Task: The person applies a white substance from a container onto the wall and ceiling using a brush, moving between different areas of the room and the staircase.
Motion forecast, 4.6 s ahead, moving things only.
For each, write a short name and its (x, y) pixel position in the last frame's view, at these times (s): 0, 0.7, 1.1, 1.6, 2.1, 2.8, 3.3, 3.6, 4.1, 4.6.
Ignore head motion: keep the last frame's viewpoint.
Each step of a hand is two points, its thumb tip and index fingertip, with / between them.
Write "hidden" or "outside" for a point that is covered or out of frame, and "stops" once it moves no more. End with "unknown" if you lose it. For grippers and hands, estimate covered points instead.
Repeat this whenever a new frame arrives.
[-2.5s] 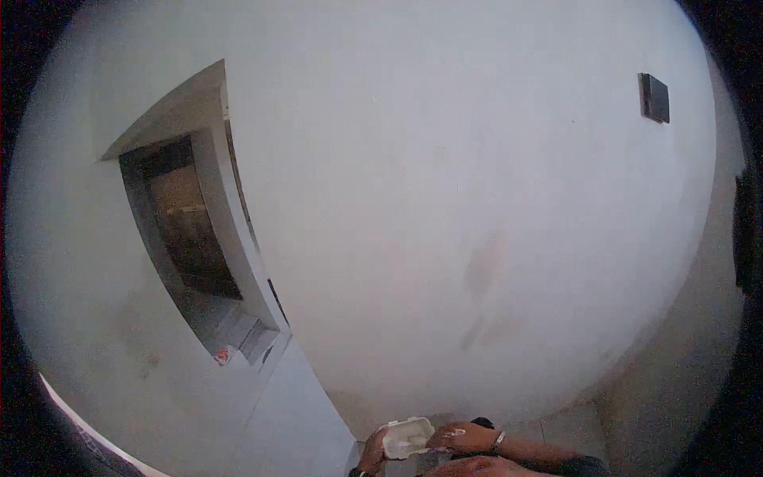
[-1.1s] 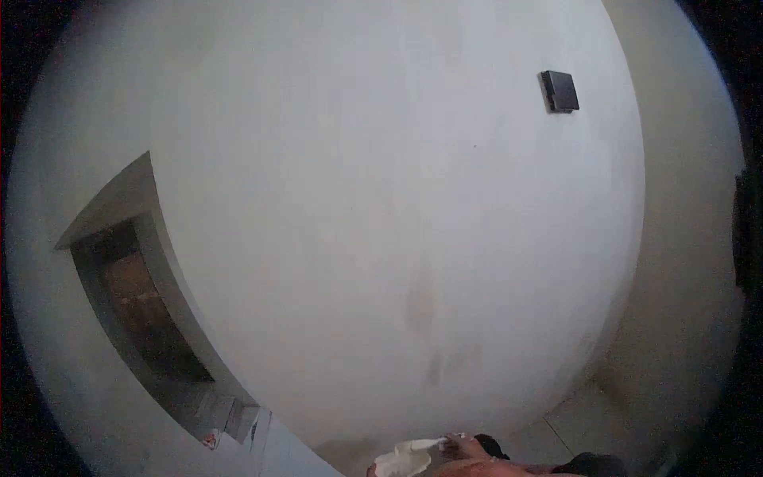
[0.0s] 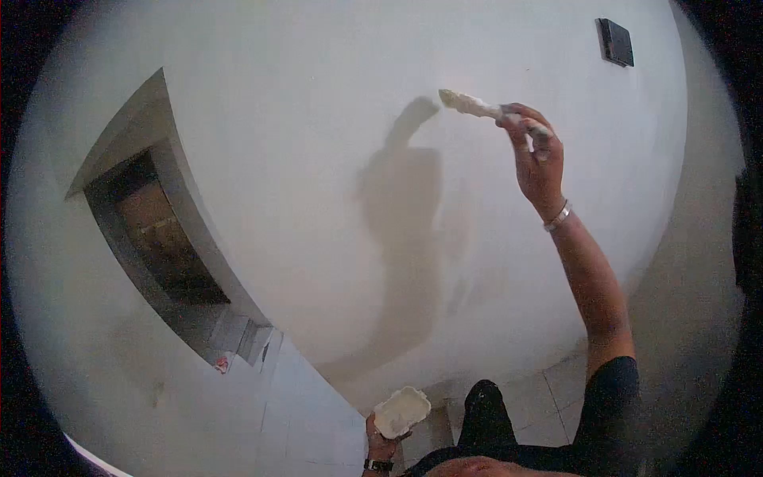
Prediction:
paint-covered brush: (486, 111) (460, 56) (475, 199) (473, 133) (428, 396) (437, 406) (441, 357) (448, 331) (424, 297) (425, 252)
right hand: (510, 121)/(505, 114) (476, 67)/(468, 53) (495, 204)/(485, 190) (493, 157)/(487, 144) (449, 405)/(432, 401) (447, 406)/(439, 404) (462, 347)/(455, 351) (472, 326)/(463, 327) (437, 314)/(425, 302) (443, 275)/(430, 264)

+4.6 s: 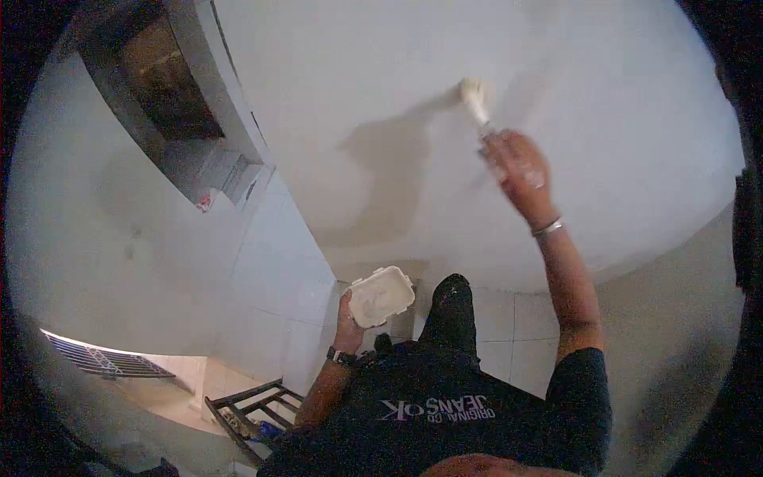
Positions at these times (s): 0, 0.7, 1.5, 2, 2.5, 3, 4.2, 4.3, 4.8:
white plastic paint container: (380, 296) (381, 295) (371, 297) (373, 298) (382, 299) (382, 298) (359, 304) (358, 306) (344, 304)
paint-covered brush: (484, 122) (479, 118) (403, 293) (412, 283) (460, 233) (524, 94) (372, 127) (370, 105) (401, 131)
left hand: (346, 291)/(366, 282) (350, 290)/(368, 281) (346, 290)/(351, 285) (347, 288)/(353, 283) (353, 293)/(369, 287) (351, 293)/(369, 283) (328, 303)/(344, 288) (330, 307)/(345, 292) (308, 304)/(330, 292)
right hand: (493, 161)/(485, 140) (492, 157)/(481, 136) (431, 311)/(414, 304) (428, 293)/(424, 286) (491, 249)/(479, 242) (566, 123)/(556, 110) (391, 148)/(368, 133) (387, 117)/(377, 98) (424, 158)/(403, 145)

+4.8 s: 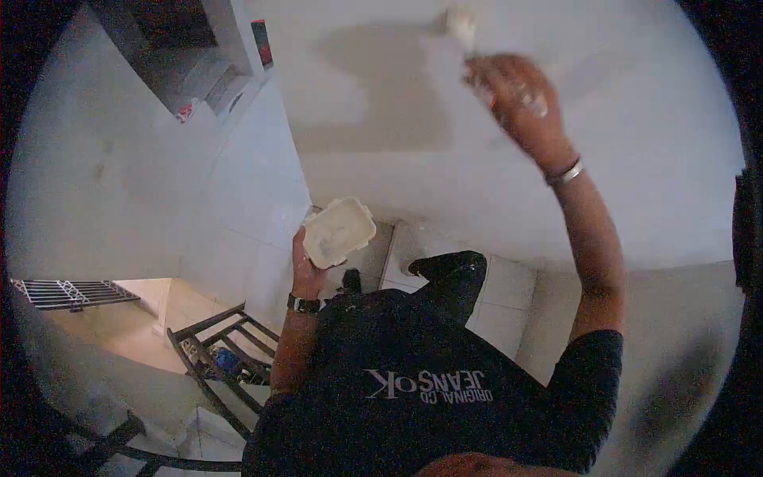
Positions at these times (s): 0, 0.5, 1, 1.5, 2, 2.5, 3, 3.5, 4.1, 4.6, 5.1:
white plastic paint container: (339, 231) (333, 229) (336, 232) (340, 233) (331, 242) (328, 246) (344, 245) (344, 235) (333, 207) (326, 200) (333, 209)
paint-covered brush: (471, 50) (423, 227) (454, 233) (512, 208) (475, 235) (506, 232) (418, 220) (377, 231) (360, 198) (356, 211) (358, 224)
left hand: (298, 227)/(324, 216) (300, 229)/(316, 217) (308, 231)/(322, 221) (304, 225)/(326, 220) (317, 246)/(323, 233) (297, 243)/(315, 235) (320, 248)/(326, 234) (316, 231)/(328, 227) (307, 203)/(317, 199) (307, 204)/(305, 194) (307, 198)/(318, 196)
right hand: (487, 88)/(471, 65) (444, 231)/(441, 231) (472, 243)/(463, 242) (517, 232)/(508, 223) (486, 247)/(479, 244) (522, 247)/(514, 240) (434, 230)/(433, 220) (397, 243)/(388, 235) (383, 201)/(367, 196) (377, 209)/(362, 203) (383, 237)/(367, 224)

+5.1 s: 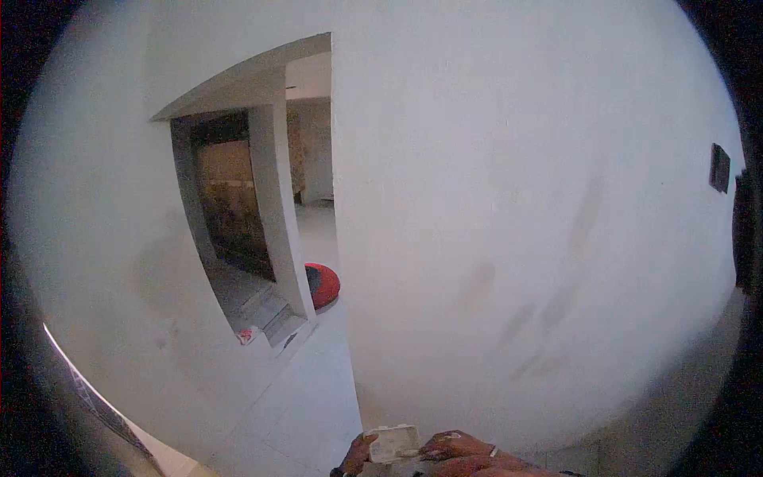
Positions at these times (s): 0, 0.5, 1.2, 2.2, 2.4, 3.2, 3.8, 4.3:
white plastic paint container: (392, 444) (387, 450) (402, 409) (412, 403) (412, 403) (414, 401) (410, 408) (402, 408)
paint-covered brush: (414, 452) (417, 448) (456, 386) (452, 397) (456, 403) (450, 401) (468, 375) (452, 329)
left hand: (371, 435)/(379, 434) (367, 441)/(380, 442) (374, 390)/(395, 388) (383, 397)/(405, 393) (385, 394)/(403, 391) (390, 389)/(407, 391) (385, 397)/(400, 394) (378, 401)/(390, 399)
right hand: (434, 459)/(421, 451) (436, 449)/(434, 448) (492, 373)/(479, 375) (476, 395)/(468, 396) (479, 401)/(470, 402) (473, 401)/(462, 403) (494, 378)/(486, 375) (456, 348)/(452, 336)

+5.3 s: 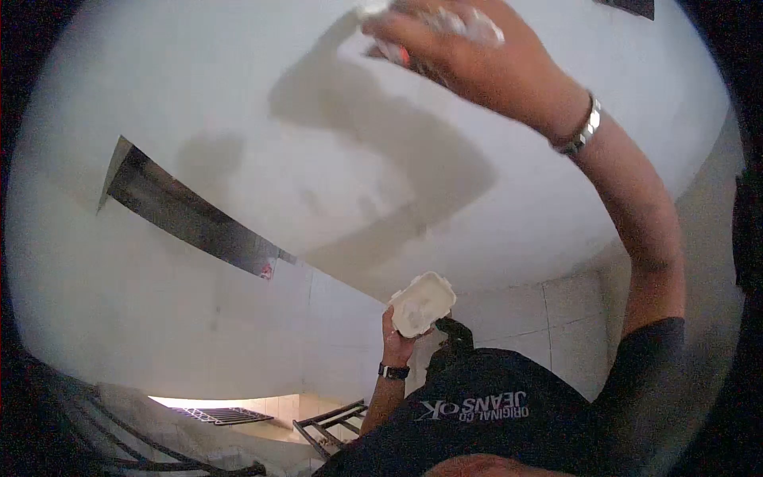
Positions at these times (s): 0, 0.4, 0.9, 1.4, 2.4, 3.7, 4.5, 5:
paint-covered brush: (384, 17) (432, 143) (438, 150) (399, 16) (461, 308) (533, 170) (540, 150) (535, 181)
left hand: (389, 307)/(409, 295) (382, 312)/(401, 298) (385, 313)/(400, 299) (380, 314)/(403, 301) (400, 295)/(411, 284) (389, 297)/(416, 289) stops
right hand: (405, 68)/(394, 52) (448, 168)/(434, 152) (450, 179)/(435, 160) (426, 65)/(410, 42) (481, 333)/(469, 318) (543, 184)/(532, 179) (546, 161)/(536, 160) (537, 194)/(533, 191)

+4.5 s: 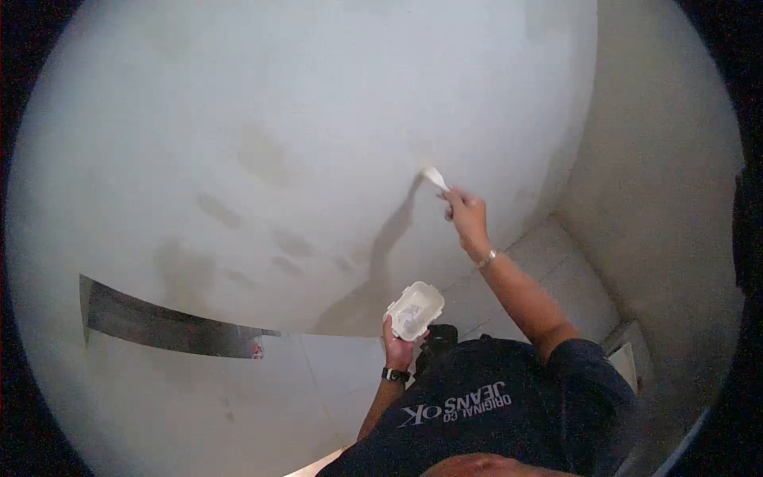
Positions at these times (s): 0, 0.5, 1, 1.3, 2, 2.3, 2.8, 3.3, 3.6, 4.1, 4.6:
paint-covered brush: (444, 187) (452, 202) (441, 156) (458, 190) (436, 305) (433, 305) (454, 280) (471, 193) (468, 160) (474, 188) (457, 178)
right hand: (449, 194)/(443, 194) (456, 210)/(454, 208) (452, 167)/(448, 161) (465, 199)/(462, 196) (458, 311)/(446, 307) (452, 308)/(441, 303) (470, 283)/(465, 285) (481, 200)/(475, 200) (480, 174)/(474, 171) (482, 194)/(477, 195) (469, 188)/(463, 190)

